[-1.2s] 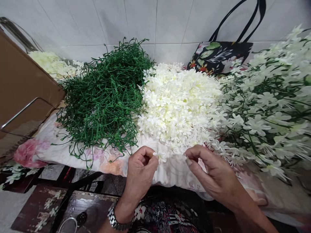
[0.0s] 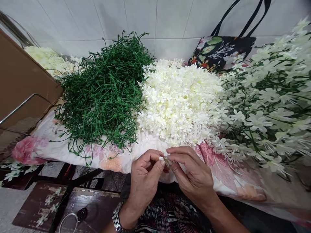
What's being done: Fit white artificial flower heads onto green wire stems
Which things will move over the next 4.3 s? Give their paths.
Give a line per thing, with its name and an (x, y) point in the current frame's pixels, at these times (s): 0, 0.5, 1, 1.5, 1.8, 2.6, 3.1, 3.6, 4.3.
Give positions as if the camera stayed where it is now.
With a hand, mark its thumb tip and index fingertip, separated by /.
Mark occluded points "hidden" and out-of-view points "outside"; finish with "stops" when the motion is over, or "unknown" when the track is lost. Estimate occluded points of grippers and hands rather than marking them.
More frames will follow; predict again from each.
white artificial flower head: (165, 159) (166, 166) (160, 162) (167, 164) (169, 161) (165, 178) (171, 173) (178, 171) (172, 172)
green wire stem: hidden hidden hidden hidden hidden (132, 177) (146, 184) (159, 191) (162, 193)
left hand: (165, 160)/(167, 164) (170, 163)/(166, 164) (160, 162)/(159, 155) (143, 167)/(149, 161) (117, 151)/(119, 157) (130, 178)/(134, 179) (164, 168)/(172, 168) (162, 166)/(164, 171) (166, 170)/(170, 177)
right hand: (172, 159)/(167, 160) (173, 166)/(168, 167) (165, 170)/(162, 155) (171, 165)/(167, 164) (172, 160)/(170, 160) (163, 175)/(161, 178) (182, 176)/(172, 182) (182, 169)/(179, 173) (178, 170)/(172, 175)

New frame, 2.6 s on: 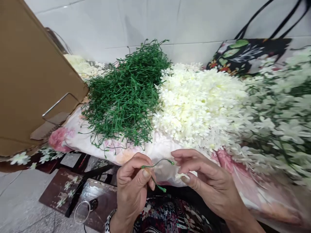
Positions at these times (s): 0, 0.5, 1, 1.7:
white artificial flower head: (182, 176) (188, 173) (195, 171) (189, 172)
green wire stem: (152, 169) (164, 179) (175, 188) (177, 191)
left hand: (150, 170)/(154, 171) (180, 168)/(188, 169) (178, 165)/(180, 170) (182, 170)/(186, 177)
right hand: (180, 173)/(177, 175) (200, 177)/(188, 182) (200, 170)/(197, 174) (195, 171)/(189, 175)

